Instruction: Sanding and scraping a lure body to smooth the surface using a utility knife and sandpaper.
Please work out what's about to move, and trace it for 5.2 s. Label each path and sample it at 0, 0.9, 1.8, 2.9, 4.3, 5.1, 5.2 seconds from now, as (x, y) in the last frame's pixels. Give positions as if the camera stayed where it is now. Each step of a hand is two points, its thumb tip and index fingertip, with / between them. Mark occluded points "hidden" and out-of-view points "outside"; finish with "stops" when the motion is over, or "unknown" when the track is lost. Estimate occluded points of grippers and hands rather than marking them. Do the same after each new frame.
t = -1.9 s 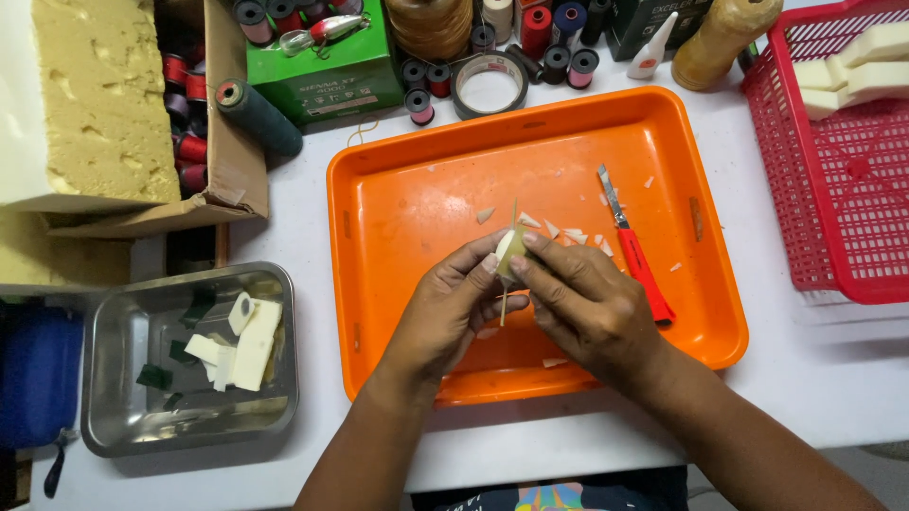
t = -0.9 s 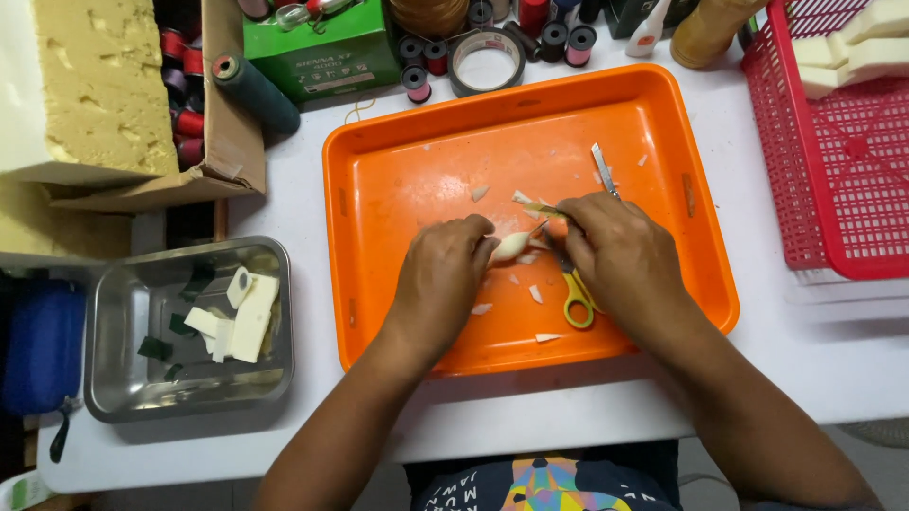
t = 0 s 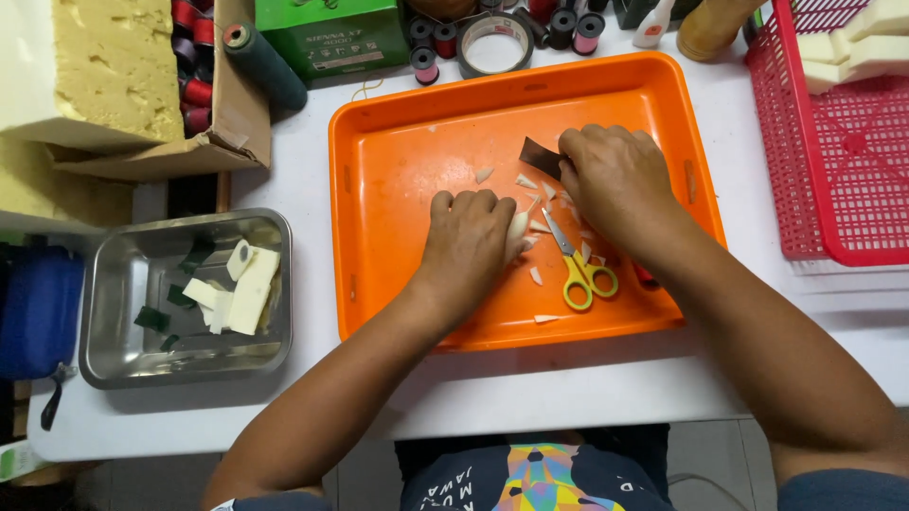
white foam lure body on a thin stick: (517, 230) (506, 191) (495, 189) stops
small piece of sandpaper: (543, 159) (555, 156) (553, 166) (526, 183) (509, 182) (510, 191) (507, 183)
left hand: (517, 244)/(506, 216) (494, 192)/(516, 173) (491, 189)/(500, 175) (486, 188)/(502, 167) (484, 187)/(503, 162) (480, 186)/(499, 166) (484, 191)/(502, 170)
right hand: (569, 159)/(576, 162) (579, 182)/(562, 164) (560, 181)/(541, 144) (539, 205)/(520, 172) (517, 220)/(498, 187) (514, 224)/(489, 199) (518, 219)/(492, 190)

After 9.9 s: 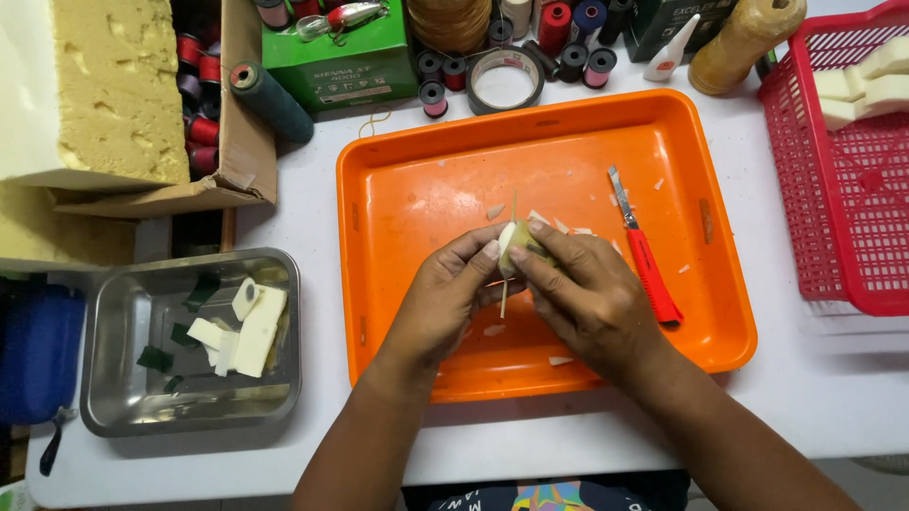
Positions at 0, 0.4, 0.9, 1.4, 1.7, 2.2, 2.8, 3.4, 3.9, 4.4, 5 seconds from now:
small piece of sandpaper: (524, 246) (514, 258) (547, 238) (530, 242) (523, 254) (533, 244) (529, 257) (516, 257) (512, 258) (515, 258) (528, 246)
right hand: (532, 275)/(512, 252) (519, 293)/(499, 270) (557, 270)/(536, 234) (535, 281)/(516, 249) (529, 293)/(506, 265) (538, 278)/(516, 246) (530, 289)/(500, 256) (530, 293)/(505, 264) (526, 296)/(503, 273) (531, 294)/(504, 271) (538, 281)/(518, 252)

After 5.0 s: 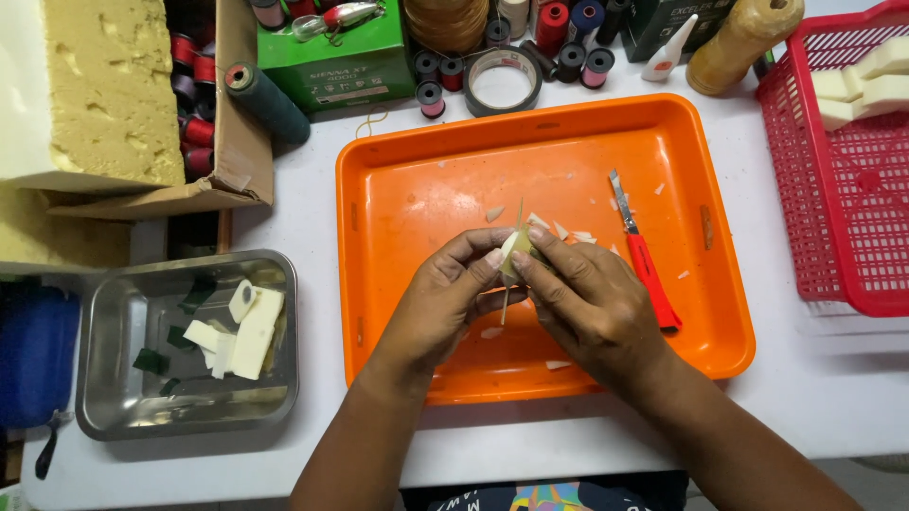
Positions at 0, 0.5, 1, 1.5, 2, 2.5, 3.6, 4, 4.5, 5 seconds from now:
right hand: (535, 284)/(514, 255) (533, 286)/(509, 263) (535, 284)/(514, 257) (534, 285)/(512, 259) (525, 297)/(503, 277) (526, 294)/(502, 273) (531, 290)/(504, 268) (538, 283)/(514, 256) (538, 281)/(512, 255) (529, 292)/(500, 268)

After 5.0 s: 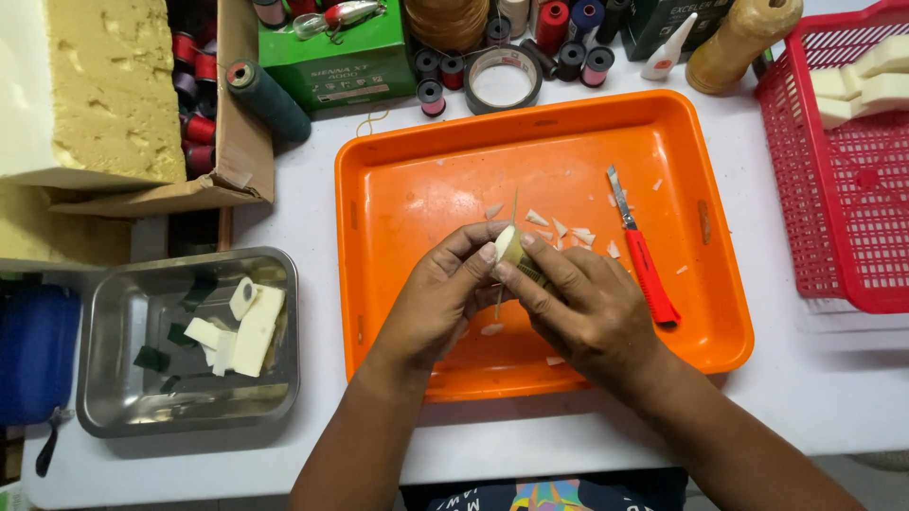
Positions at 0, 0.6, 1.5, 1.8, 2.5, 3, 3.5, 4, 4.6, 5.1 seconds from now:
small piece of sandpaper: (518, 257) (515, 255) (534, 241) (515, 261) (523, 249) (515, 258) (513, 257) (528, 241) (521, 250) (521, 250)
right hand: (530, 289)/(501, 266) (529, 292)/(499, 268) (540, 275)/(519, 247) (527, 294)/(503, 273) (533, 279)/(512, 257) (528, 292)/(503, 272) (527, 292)/(503, 274) (540, 276)/(516, 250) (534, 283)/(510, 260) (536, 284)/(512, 261)

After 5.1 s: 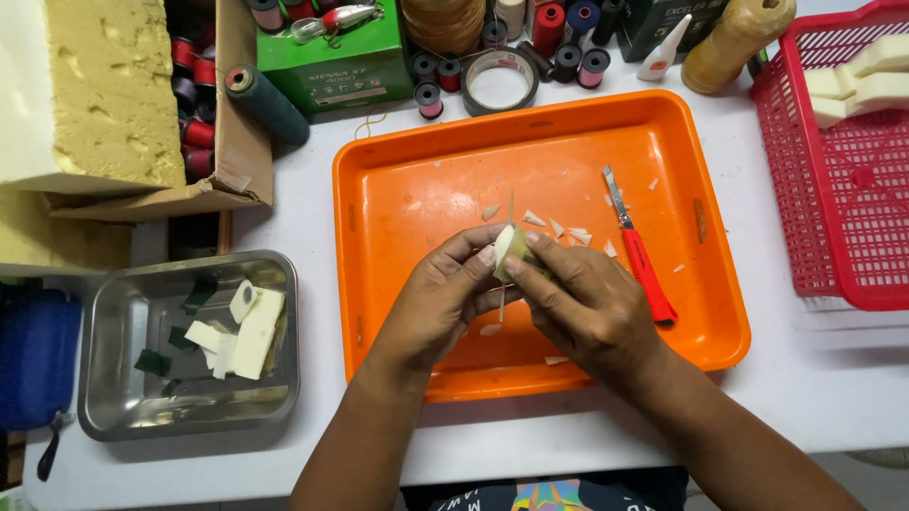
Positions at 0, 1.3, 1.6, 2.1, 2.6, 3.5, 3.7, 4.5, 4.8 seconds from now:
right hand: (533, 285)/(509, 262) (536, 278)/(514, 254) (530, 292)/(505, 270) (526, 296)/(500, 279) (528, 294)/(503, 279) (539, 274)/(520, 248) (530, 291)/(505, 274) (527, 295)/(502, 276) (533, 285)/(506, 256)

